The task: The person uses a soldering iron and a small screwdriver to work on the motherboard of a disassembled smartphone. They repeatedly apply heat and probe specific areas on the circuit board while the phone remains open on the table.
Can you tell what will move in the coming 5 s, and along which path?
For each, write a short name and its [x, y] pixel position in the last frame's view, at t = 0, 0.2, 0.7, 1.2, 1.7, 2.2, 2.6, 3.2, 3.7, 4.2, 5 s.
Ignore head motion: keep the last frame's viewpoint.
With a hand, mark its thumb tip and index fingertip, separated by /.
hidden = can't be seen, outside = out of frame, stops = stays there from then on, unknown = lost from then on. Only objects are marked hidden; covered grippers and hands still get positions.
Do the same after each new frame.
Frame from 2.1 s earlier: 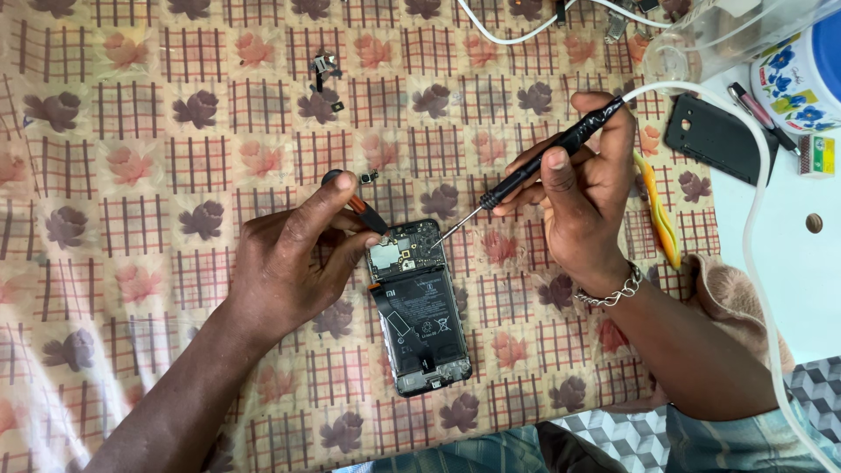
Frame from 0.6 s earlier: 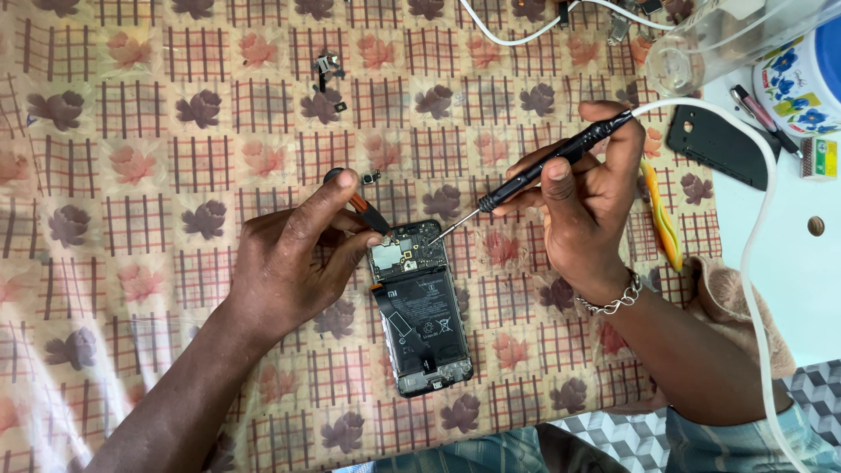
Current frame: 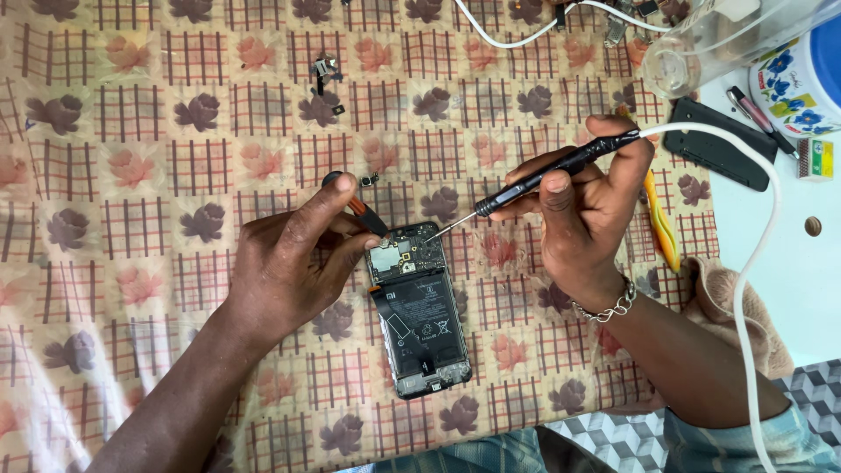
black soldering iron with white cord: [541, 177] [539, 174] [542, 169] [544, 169] [541, 170] [538, 171] [539, 174] [543, 172] [540, 168] [533, 156] [534, 157]
right hand: [555, 177]/[587, 133] [558, 173]/[586, 132] [563, 169]/[594, 124] [564, 169]/[595, 127] [560, 164]/[590, 131] [558, 166]/[589, 132] [556, 168]/[586, 140] [561, 166]/[589, 137] [561, 161]/[587, 126] [550, 141]/[570, 113] [558, 138]/[573, 118]

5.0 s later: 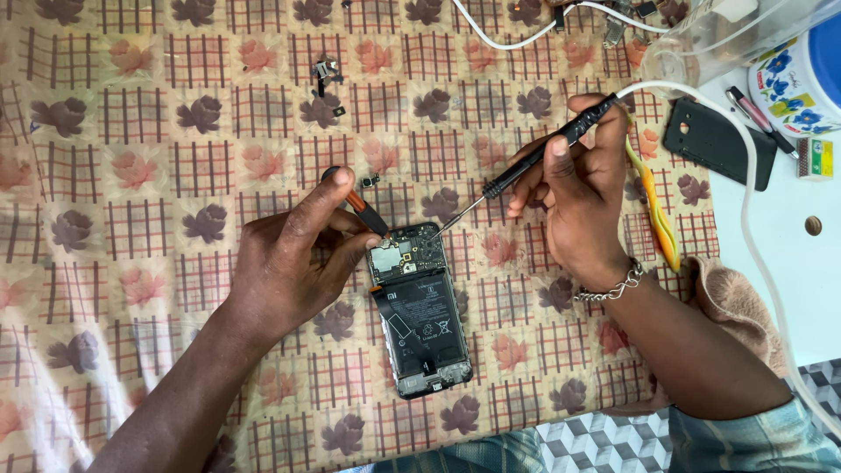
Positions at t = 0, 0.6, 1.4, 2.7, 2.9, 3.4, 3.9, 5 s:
black soldering iron with white cord: [534, 156] [535, 168] [532, 169] [547, 168] [550, 165] [540, 170] [546, 164] [550, 180]
right hand: [557, 137]/[572, 117] [559, 154]/[578, 127] [547, 161]/[574, 131] [572, 154]/[590, 134] [576, 154]/[596, 128] [563, 159]/[586, 135] [572, 151]/[593, 129] [570, 178]/[598, 151]

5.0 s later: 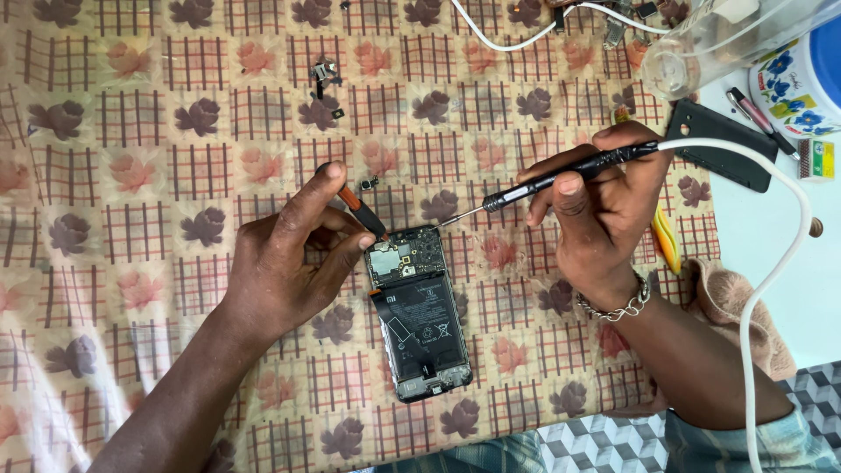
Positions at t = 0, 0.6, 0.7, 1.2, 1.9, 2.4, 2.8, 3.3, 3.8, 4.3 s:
black soldering iron with white cord: [551, 180] [547, 175] [545, 172] [543, 168] [540, 157] [538, 161] [542, 167] [541, 162] [539, 157] [539, 155]
right hand: [571, 178]/[600, 150] [568, 173]/[594, 141] [567, 170]/[592, 137] [567, 157]/[591, 132] [562, 139]/[580, 119] [562, 141]/[579, 125] [563, 158]/[588, 130] [561, 147]/[585, 123] [559, 138]/[577, 117] [559, 138]/[578, 111]

